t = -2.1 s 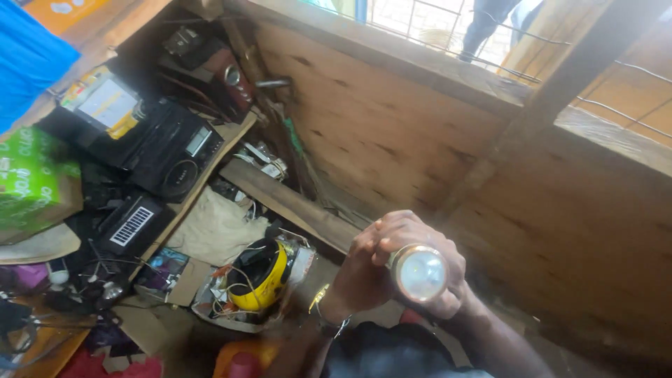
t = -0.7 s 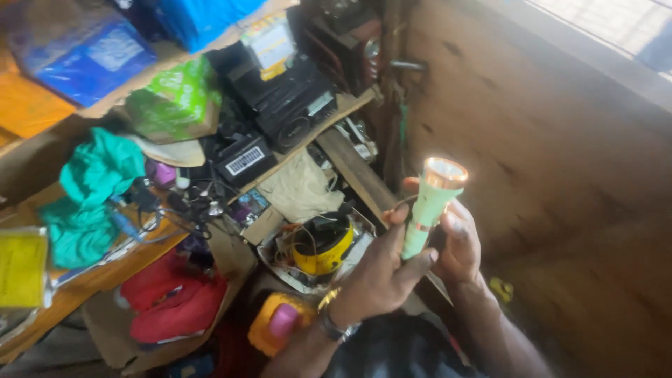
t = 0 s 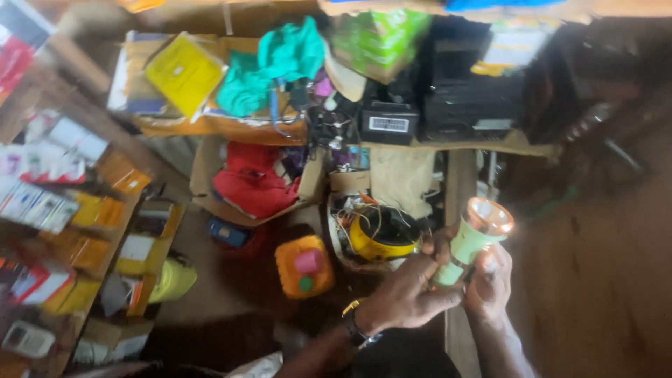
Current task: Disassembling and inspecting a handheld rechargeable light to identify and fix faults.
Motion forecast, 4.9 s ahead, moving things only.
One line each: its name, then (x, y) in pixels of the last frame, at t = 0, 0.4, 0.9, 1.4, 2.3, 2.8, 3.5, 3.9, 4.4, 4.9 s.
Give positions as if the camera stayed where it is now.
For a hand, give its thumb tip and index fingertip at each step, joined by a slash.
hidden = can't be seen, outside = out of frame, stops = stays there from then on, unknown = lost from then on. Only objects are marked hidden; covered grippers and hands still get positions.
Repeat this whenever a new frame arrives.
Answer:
pale green rechargeable flashlight: (467, 247) (444, 221) (393, 176) (218, 103) (185, 4) outside (323, 99) (326, 97) (329, 96) (326, 114)
copper-colored flashlight lens ring: (489, 217) (458, 191) (413, 151) (224, 72) outside hidden hidden hidden hidden (346, 84)
left hand: (463, 292)/(473, 252) (448, 261)/(455, 231) (384, 207)/(385, 189) (214, 128)/(215, 127) (186, 25)/(189, 17) (188, 3)/(198, 14) (326, 106)/(328, 104) (344, 120)/(350, 123) (334, 101)/(335, 99) (300, 136)/(308, 145)
right hand: (486, 258)/(447, 238) (459, 223)/(426, 213) (404, 182)/(387, 164) (221, 169)/(230, 154) (217, 182)/(229, 174) (217, 187)/(228, 186) (277, 189)/(279, 193) (322, 219)/(328, 215) (309, 210)/(314, 207) (320, 197)/(329, 190)

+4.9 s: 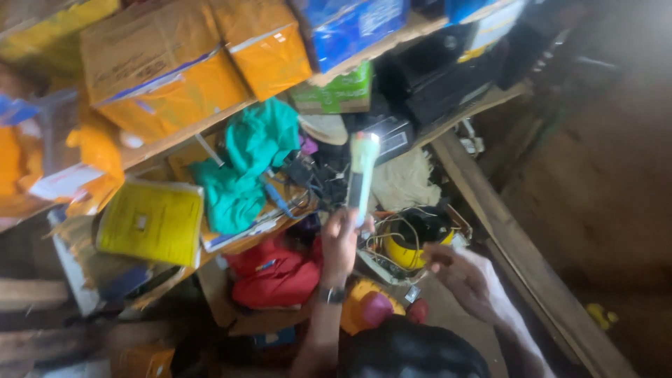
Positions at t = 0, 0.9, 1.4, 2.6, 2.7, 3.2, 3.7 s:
pale green rechargeable flashlight: (361, 176) (500, 251) (522, 255) (520, 274) (515, 279) (495, 336) (537, 374)
copper-colored flashlight lens ring: (365, 138) (540, 247) (548, 247) (545, 266) (541, 270) (520, 326) (566, 365)
left hand: (352, 214)/(359, 216) (466, 263)/(478, 230) (482, 274)/(488, 241) (493, 286)/(488, 253) (488, 289)/(485, 259) (460, 335)/(467, 317) (503, 375)/(508, 333)
right hand: (435, 267)/(425, 250) (555, 239)/(542, 237) (577, 239)/(558, 236) (585, 268)/(557, 252) (576, 276)/(551, 260) (545, 341)/(526, 320) outside/(569, 351)

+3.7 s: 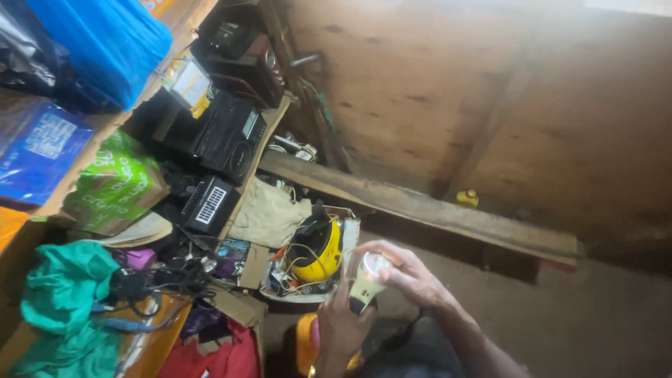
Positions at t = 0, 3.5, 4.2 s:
pale green rechargeable flashlight: (365, 287) (470, 156) (553, 160)
copper-colored flashlight lens ring: (376, 265) (486, 146) (576, 146)
left hand: (369, 305)/(351, 273) (474, 168)/(464, 161) (536, 184)/(533, 168)
right hand: (378, 271)/(357, 256) (435, 291)/(430, 291) (588, 131)/(574, 131)

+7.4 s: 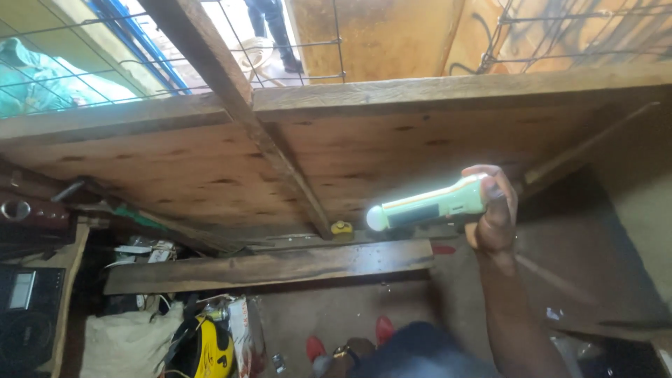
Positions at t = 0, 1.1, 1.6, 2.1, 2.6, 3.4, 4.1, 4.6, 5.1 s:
pale green rechargeable flashlight: (433, 207) (255, 266) (290, 245) (294, 262) (264, 256) (242, 279) (215, 278) (226, 263) (226, 257)
copper-colored flashlight lens ring: (490, 191) (300, 288) (319, 276) (318, 275) (317, 274) (299, 294) (277, 287) (289, 276) (290, 272)
right hand: (489, 181)/(463, 172) (301, 254)/(278, 279) (318, 239)/(306, 265) (338, 243)/(326, 258) (316, 268)/(304, 257) (301, 291)/(288, 277) (274, 305)/(277, 263) (275, 307)/(292, 256) (288, 292)/(291, 245)

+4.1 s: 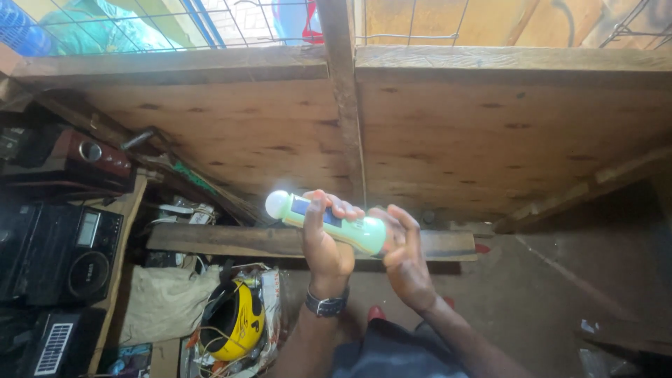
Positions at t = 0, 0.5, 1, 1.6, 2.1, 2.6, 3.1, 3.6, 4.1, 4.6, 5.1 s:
pale green rechargeable flashlight: (331, 220) (340, 207) (341, 202) (338, 203) (351, 209) (347, 209) (357, 202) (361, 203) (361, 222) (378, 220) (392, 216)
copper-colored flashlight lens ring: (388, 237) (398, 230) (402, 225) (403, 233) (398, 241) (401, 241) (415, 238) (414, 240) (426, 251) (427, 250) (442, 251)
left hand: (320, 195)/(327, 205) (326, 177)/(337, 192) (330, 172)/(339, 186) (304, 170)/(326, 181) (315, 172)/(348, 178) (310, 172)/(348, 182) (316, 173)/(356, 183) (323, 172)/(356, 182) (325, 223)/(362, 202) (365, 220)/(380, 198) (336, 196)/(348, 172)
right hand: (388, 253)/(386, 215) (384, 257)/(400, 211) (407, 242)/(398, 200) (417, 244)/(400, 202) (416, 256)/(395, 207) (425, 253)/(393, 204) (417, 231)/(407, 201) (417, 228)/(407, 197) (426, 241)/(412, 205) (436, 237)/(415, 205) (445, 238)/(438, 208)

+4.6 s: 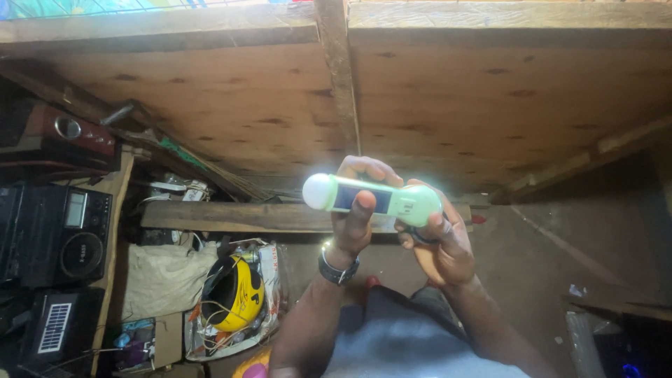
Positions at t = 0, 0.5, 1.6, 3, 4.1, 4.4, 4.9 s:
pale green rechargeable flashlight: (374, 200) (389, 194) (505, 168) outside outside outside outside
copper-colored flashlight lens ring: (425, 229) (441, 229) (536, 203) outside outside outside outside
left hand: (360, 201)/(377, 176) (329, 175)/(342, 148) (475, 154)/(470, 138) outside outside outside outside
right hand: (435, 216)/(413, 182) (445, 217)/(437, 184) (567, 182)/(545, 162) outside outside outside outside

